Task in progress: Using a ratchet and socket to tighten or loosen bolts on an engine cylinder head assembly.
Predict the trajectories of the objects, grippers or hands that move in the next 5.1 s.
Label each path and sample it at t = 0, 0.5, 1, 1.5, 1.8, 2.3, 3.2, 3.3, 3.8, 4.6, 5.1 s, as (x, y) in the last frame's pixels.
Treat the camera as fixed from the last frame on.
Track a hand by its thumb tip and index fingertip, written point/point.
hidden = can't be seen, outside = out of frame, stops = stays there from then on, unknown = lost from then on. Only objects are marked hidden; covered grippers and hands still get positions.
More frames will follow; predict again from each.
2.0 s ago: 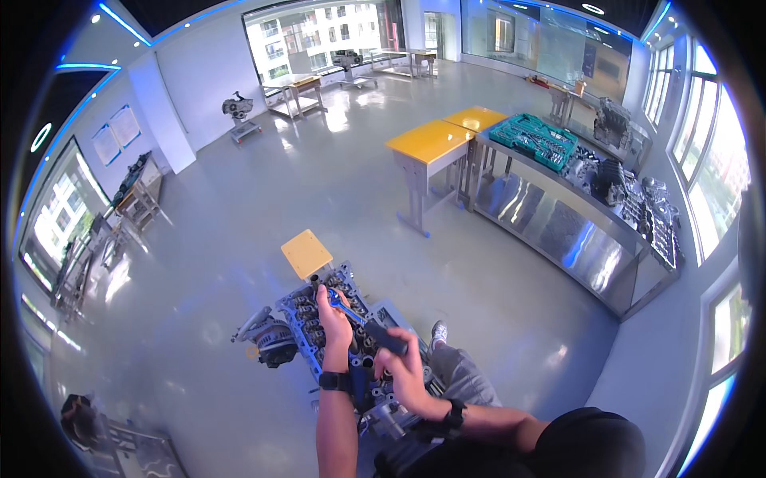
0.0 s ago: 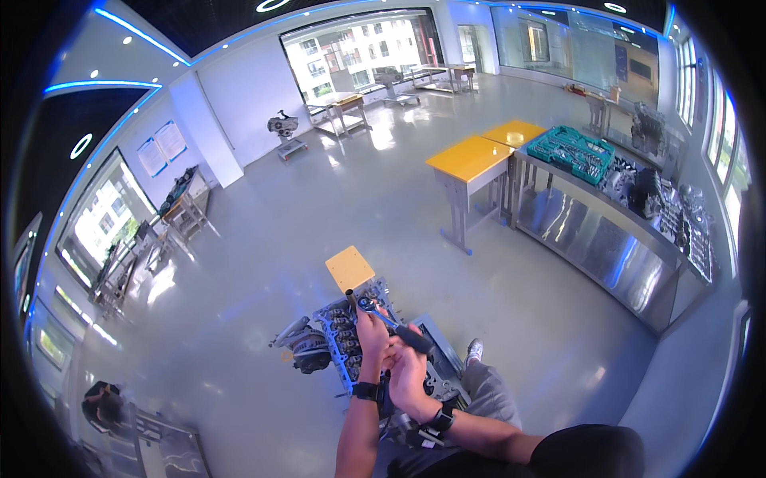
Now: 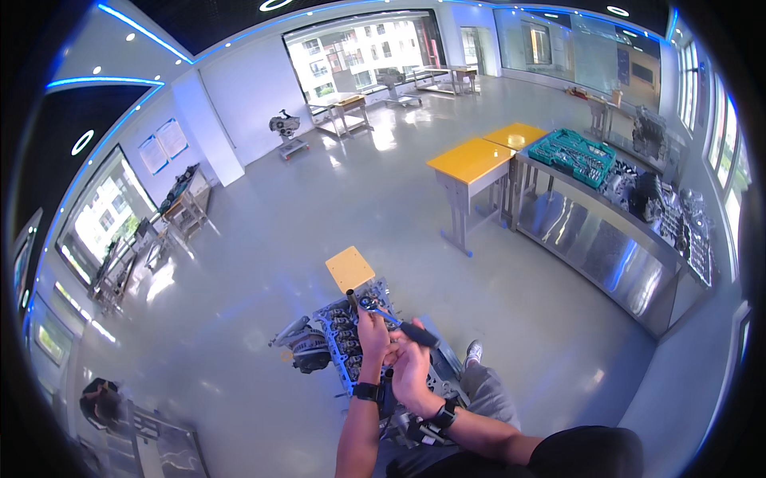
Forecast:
chrome socket ratchet with black handle: (397, 324) (405, 331) (422, 310) (403, 323) (413, 301) (416, 302) (414, 300) (412, 302) (426, 301) (407, 323) (390, 334)
right hand: (408, 342)/(417, 321) (402, 346)/(411, 328) (439, 318)/(436, 310) (429, 320)/(425, 309) (441, 307)/(435, 297) (436, 309)/(433, 294) (429, 311)/(429, 298) (425, 313)/(428, 299) (461, 304)/(460, 299) (412, 343)/(417, 329) (383, 370)/(383, 356)

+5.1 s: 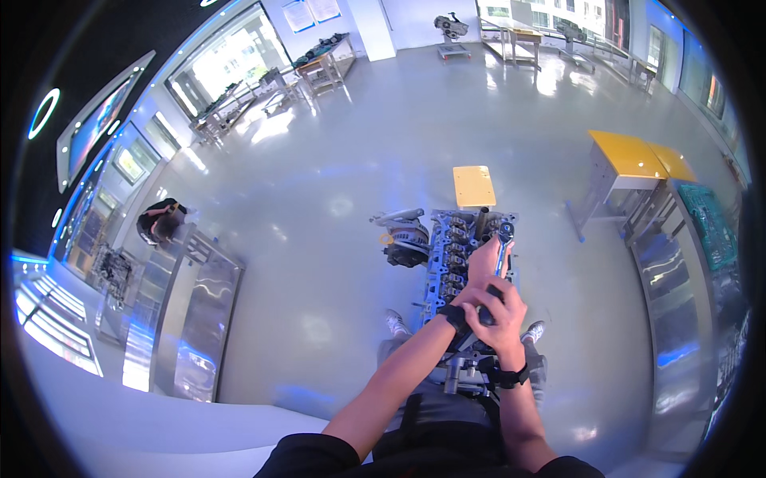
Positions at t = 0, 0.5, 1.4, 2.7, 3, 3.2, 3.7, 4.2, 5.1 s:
chrome socket ratchet with black handle: (498, 274) (532, 267) (518, 277) (529, 276) (531, 272) (534, 262) (516, 268) (524, 270) (537, 270)
right hand: (476, 306)/(485, 292) (549, 287)/(547, 280) (532, 297)/(530, 286) (537, 306)/(535, 298) (542, 298)/(540, 290) (548, 286)/(544, 277) (521, 296)/(530, 276) (554, 287)/(543, 278) (563, 283)/(556, 278)

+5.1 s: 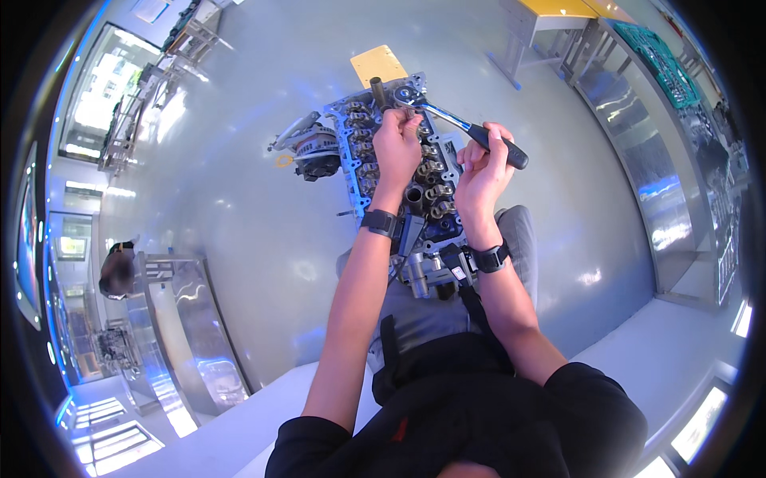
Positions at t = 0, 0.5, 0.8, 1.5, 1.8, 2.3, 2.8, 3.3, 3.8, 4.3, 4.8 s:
chrome socket ratchet with black handle: (463, 124) (473, 122) (478, 119) (462, 116) (464, 116) (473, 116) (475, 116) (460, 124) (450, 126) (454, 128) (412, 144)
left hand: (421, 118)/(411, 121) (424, 114)/(421, 115) (425, 117)/(421, 116) (421, 112)/(415, 115) (421, 113)/(421, 116) (427, 116)/(421, 116) (431, 111)/(420, 113) (413, 116)/(414, 116) (409, 116)/(407, 115) (406, 119)/(407, 118) (401, 112)/(402, 111)
right hand: (500, 130)/(489, 127) (501, 126)/(491, 123) (509, 125)/(494, 120) (490, 123)/(481, 119) (498, 121)/(484, 120) (507, 119)/(491, 122) (505, 116)/(491, 126) (488, 129)/(482, 126) (479, 130)/(472, 129) (484, 130)/(475, 129) (414, 166)/(431, 147)

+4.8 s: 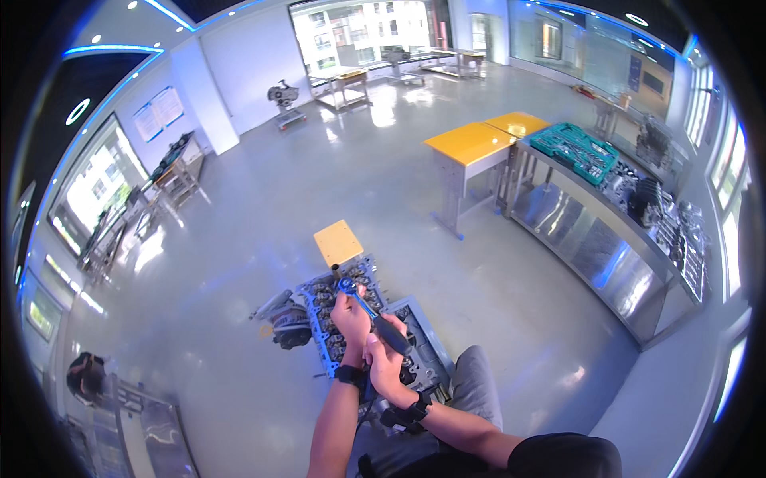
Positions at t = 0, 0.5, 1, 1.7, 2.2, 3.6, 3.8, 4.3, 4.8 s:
chrome socket ratchet with black handle: (373, 315) (408, 299) (394, 304) (352, 330) (392, 312) (408, 289) (371, 320) (413, 290) (405, 286)
right hand: (376, 333)/(388, 316) (424, 304)/(421, 294) (422, 315)/(411, 303) (414, 335)/(406, 329) (403, 319)/(401, 310) (467, 302)/(457, 283) (393, 369)/(387, 350) (472, 302)/(466, 280) (455, 296)/(455, 276)

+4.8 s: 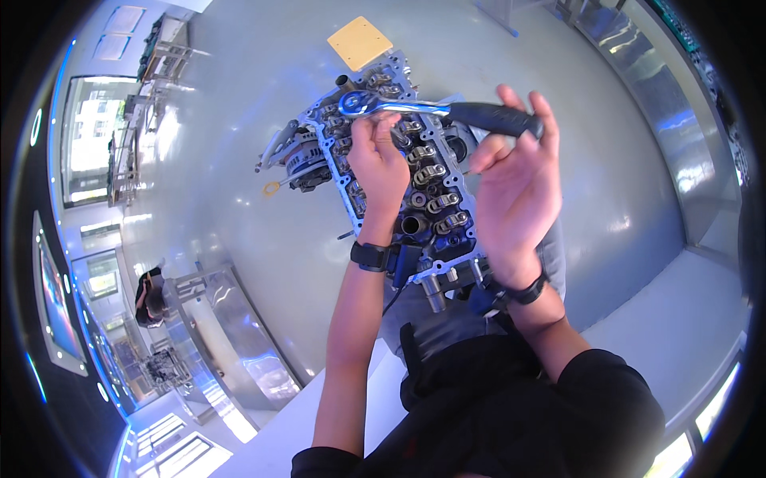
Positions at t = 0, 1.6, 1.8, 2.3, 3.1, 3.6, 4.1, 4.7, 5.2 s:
chrome socket ratchet with black handle: (440, 110) (463, 104) (464, 101) (468, 99) (441, 70) (420, 65) (418, 59) (414, 63) (414, 77)
left hand: (386, 121)/(388, 117) (408, 116)/(409, 113) (407, 112)/(406, 107) (408, 114)/(404, 107) (402, 118)/(398, 101) (401, 121)/(400, 113) (394, 120)/(390, 112) (397, 121)/(399, 117) (397, 140)/(396, 128)
right hand: (530, 147)/(529, 104) (428, 117)/(433, 95) (423, 112)/(439, 97) (433, 109)/(435, 87) (357, 108)/(378, 83) (355, 106)/(374, 93) (363, 104)/(379, 95) (372, 109)/(385, 97) (366, 120)/(384, 104)

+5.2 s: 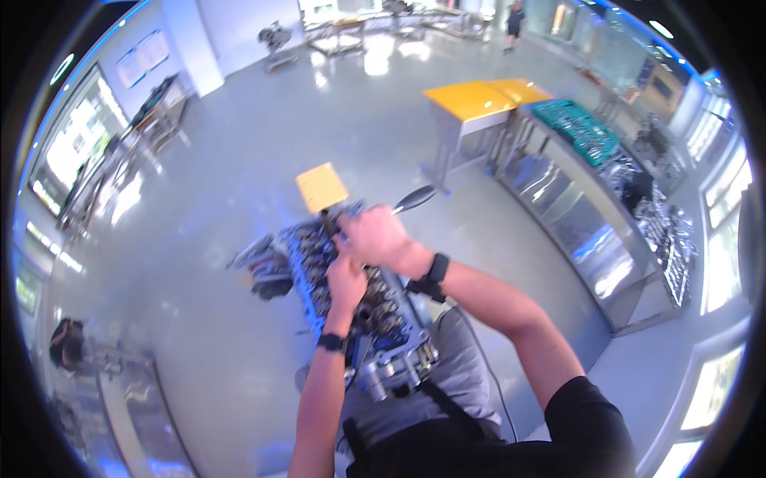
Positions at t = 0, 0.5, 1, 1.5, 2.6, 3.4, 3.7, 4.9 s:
chrome socket ratchet with black handle: (385, 213) (376, 193) (398, 208) (399, 212) (390, 201) (397, 205) (386, 200) (386, 200)

